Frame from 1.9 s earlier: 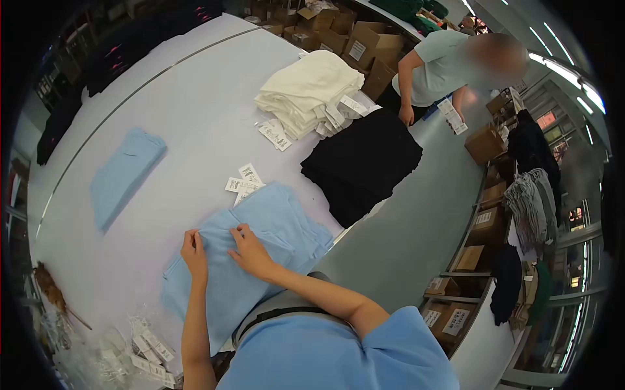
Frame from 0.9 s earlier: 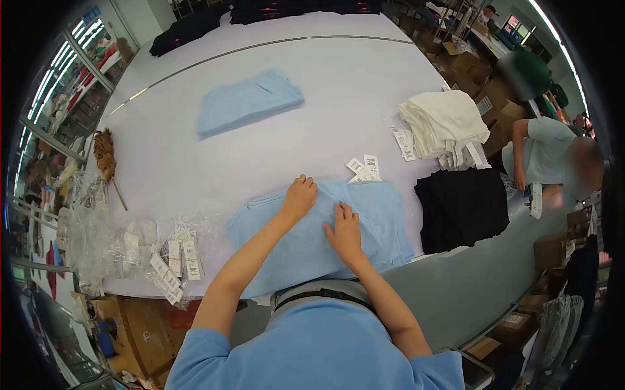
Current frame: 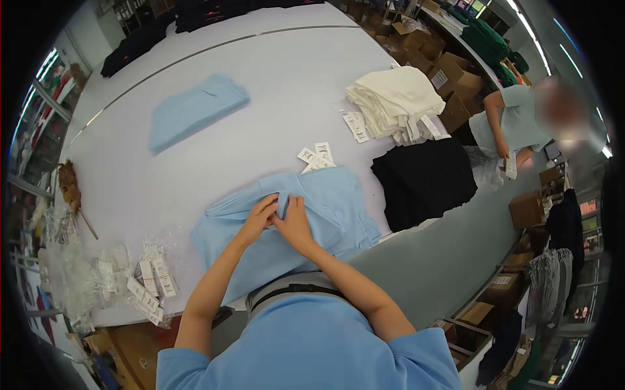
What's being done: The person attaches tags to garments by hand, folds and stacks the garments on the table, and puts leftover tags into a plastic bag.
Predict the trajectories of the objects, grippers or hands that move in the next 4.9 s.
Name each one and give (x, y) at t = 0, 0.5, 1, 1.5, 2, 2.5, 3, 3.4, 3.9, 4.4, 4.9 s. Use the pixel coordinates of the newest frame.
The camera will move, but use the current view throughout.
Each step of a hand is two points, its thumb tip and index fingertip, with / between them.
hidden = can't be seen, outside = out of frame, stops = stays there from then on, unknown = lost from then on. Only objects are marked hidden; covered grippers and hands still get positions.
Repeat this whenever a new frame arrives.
light blue garment: (273, 234) (258, 231) (258, 225) (264, 219) (292, 205) (289, 217) (269, 227) (256, 232) (256, 234) (263, 226) (281, 227)
white hang tag: hidden hidden hidden hidden (345, 119) (351, 122) (332, 213) (315, 213) (309, 215) (320, 214) (341, 214)
left hand: (275, 205)/(280, 198) (273, 220)/(279, 203) (283, 220)/(293, 211) (288, 214)/(290, 212) (292, 217)/(295, 212) (290, 224)/(296, 214) (286, 229)/(292, 216) (284, 227)/(285, 213) (287, 225)/(281, 210) (286, 228)/(287, 220) (279, 218)/(279, 211)
right hand: (276, 214)/(287, 197) (296, 209)/(291, 200) (295, 210)/(288, 202) (339, 140)/(340, 134) (348, 138)/(356, 131) (347, 144)/(355, 136) (327, 198)/(330, 190) (310, 174)/(309, 173) (296, 220)/(296, 216) (290, 224)/(290, 223) (300, 221)/(296, 216)

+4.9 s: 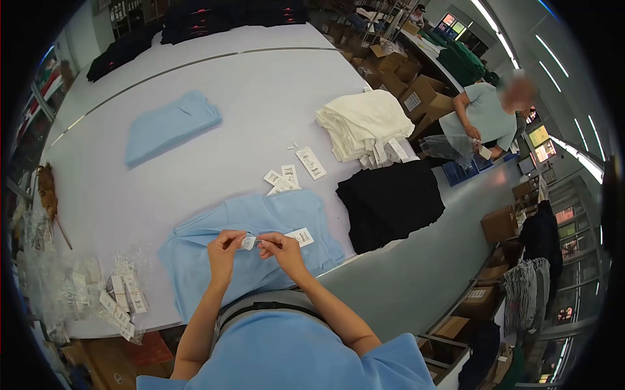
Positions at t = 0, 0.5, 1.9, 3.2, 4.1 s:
light blue garment: (244, 249) (246, 248) (226, 253) (188, 262) (188, 262)
white hang tag: (299, 238) (292, 238) (193, 207) stops
left hand: (242, 240)/(242, 233) (252, 250)/(253, 238) (230, 199)/(235, 188) (237, 238)/(241, 227) (240, 231)/(241, 230)
right hand: (263, 244)/(259, 239) (259, 251)/(257, 250) (276, 238)/(275, 237) (258, 229)/(253, 224) (308, 151)/(307, 149)

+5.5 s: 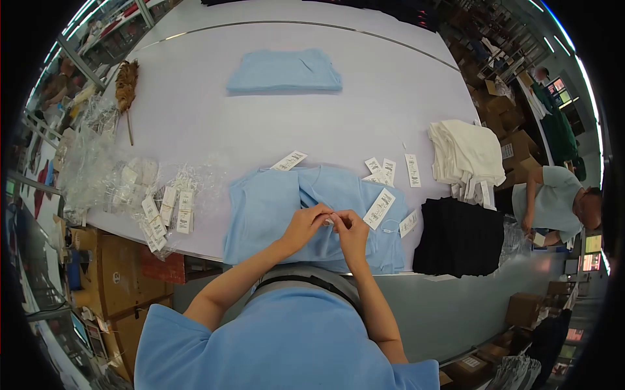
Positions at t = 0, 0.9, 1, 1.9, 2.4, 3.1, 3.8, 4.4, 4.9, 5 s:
light blue garment: (332, 210) (343, 211) (343, 211) (329, 223) (280, 211) stops
white hang tag: (379, 209) (357, 214) (357, 214) (258, 161) stops
white hang tag: (408, 223) (408, 223) (408, 223) (408, 223) (408, 223) (408, 223) (412, 226) (393, 227) stops
left hand: (327, 222)/(330, 216) (331, 229)/(341, 213) (334, 229)/(340, 209) (349, 176)/(363, 165) (332, 178)/(334, 174) (333, 206)/(341, 199) (334, 219)/(340, 208) (333, 217)/(337, 206) (334, 220)/(338, 208) (334, 220)/(338, 211)
right hand: (333, 219)/(333, 217) (339, 229)/(336, 226) (342, 230)/(337, 228) (372, 230)/(372, 238) (347, 218)/(355, 205) (347, 215)/(346, 205) (382, 222)/(381, 215) (362, 216)/(356, 211) (343, 221)/(344, 217) (342, 220)/(342, 218)

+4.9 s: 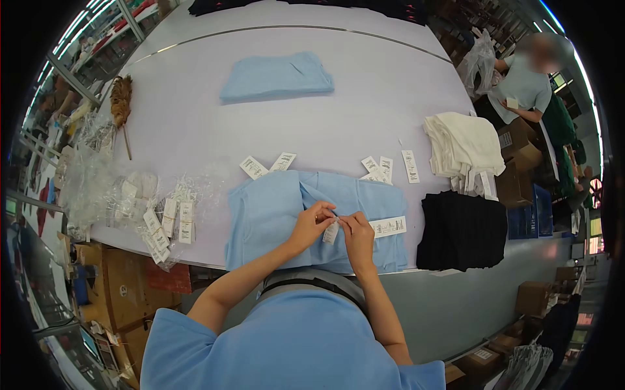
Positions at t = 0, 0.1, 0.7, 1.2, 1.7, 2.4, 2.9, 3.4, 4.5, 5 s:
light blue garment: (337, 216) (337, 216) (337, 219) (337, 219) (337, 219) (337, 220) (274, 218) stops
light blue garment: hidden hidden hidden hidden hidden hidden (349, 220) (348, 218) (354, 203) (356, 209)
white hang tag: (388, 227) (388, 227) (372, 220) (362, 217) (366, 209) (296, 202) (251, 198) stops
left hand: (332, 222)/(335, 210) (332, 222)/(336, 212) (313, 204)/(317, 201) (330, 224)/(337, 217) (337, 216)/(336, 199) (340, 180)/(349, 163) (324, 178)/(327, 174) (333, 199)/(339, 194) stops
right hand: (341, 222)/(342, 219) (340, 222)/(340, 219) (342, 232)/(338, 229) (340, 229)/(336, 223) (345, 221)/(342, 214) (377, 236)/(380, 247) (340, 218)/(346, 206) (347, 207)/(347, 201) (396, 152)/(393, 147) (387, 150)/(389, 148)

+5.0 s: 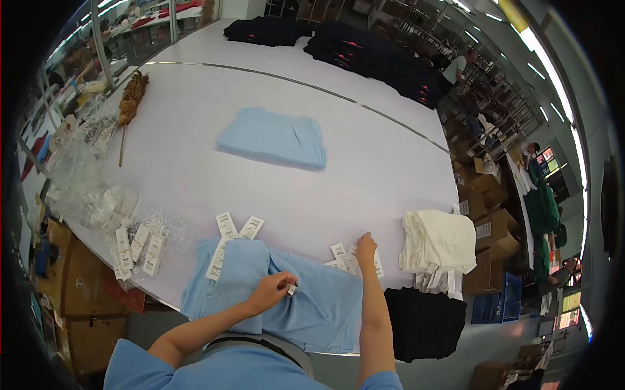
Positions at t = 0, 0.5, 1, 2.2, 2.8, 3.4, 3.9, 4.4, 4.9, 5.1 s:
light blue garment: hidden hidden hidden hidden hidden hidden hidden hidden (236, 286) (255, 286)
light blue garment: (311, 300) (308, 307) (300, 306) (303, 307) (303, 307) (303, 303) (298, 297) (269, 319) hidden hidden
white hang tag: (377, 261) (362, 295) (338, 317) (321, 298) (311, 295) (293, 242) (293, 242) (293, 242) hidden hidden
left hand: (288, 288)/(294, 282) (290, 293)/(297, 283) (285, 301)/(288, 291) (280, 303)/(282, 301) (283, 314)/(284, 309) (283, 286)/(289, 272) (258, 267)/(266, 253) (191, 310)/(195, 310) (282, 322)/(282, 312) (315, 352)/(320, 345)
right hand: (359, 240)/(362, 238) (333, 303)/(330, 298) (292, 307)/(295, 306) (294, 312)/(291, 307) (294, 313)/(290, 311) (316, 295)/(318, 288) (328, 325)/(329, 331) (199, 325)/(191, 311) (292, 325)/(294, 303) (335, 329)/(323, 318)

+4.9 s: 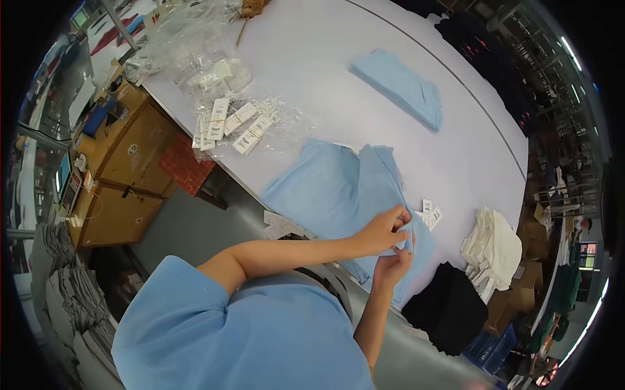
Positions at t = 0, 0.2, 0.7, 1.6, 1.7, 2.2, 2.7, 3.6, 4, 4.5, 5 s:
light blue garment: (332, 195) (344, 204) (357, 187) (361, 224) (361, 224) (361, 224) (361, 224) hidden hidden hidden hidden
stack of light blue garments: (400, 88) (400, 88) (400, 88) (400, 88) (400, 88) (400, 88) (399, 87) (368, 206) (364, 215) stops
banded bundle of white tags: hidden hidden (218, 118) (218, 118) (218, 118) (218, 118) (218, 118) (218, 118) (221, 109) (310, 152) (352, 227)
left hand: (400, 235)/(403, 226) (398, 282)/(401, 279) (295, 198)/(301, 202) (312, 206)/(306, 188) (351, 226)/(368, 209) (379, 125)/(378, 119) (379, 64)/(375, 65) (285, 175)/(275, 158) (237, 112)/(239, 97) (296, 147)/(321, 143) (349, 230)/(361, 222)
right hand: (395, 246)/(401, 227) (411, 272)/(401, 258) (439, 223)/(443, 228) (420, 297)/(429, 292) (415, 278)/(424, 269) (448, 184)/(449, 179) (430, 112)/(428, 114) (412, 260)/(409, 252) (411, 263)/(422, 253) (369, 206)/(371, 193) (369, 217)/(381, 196)

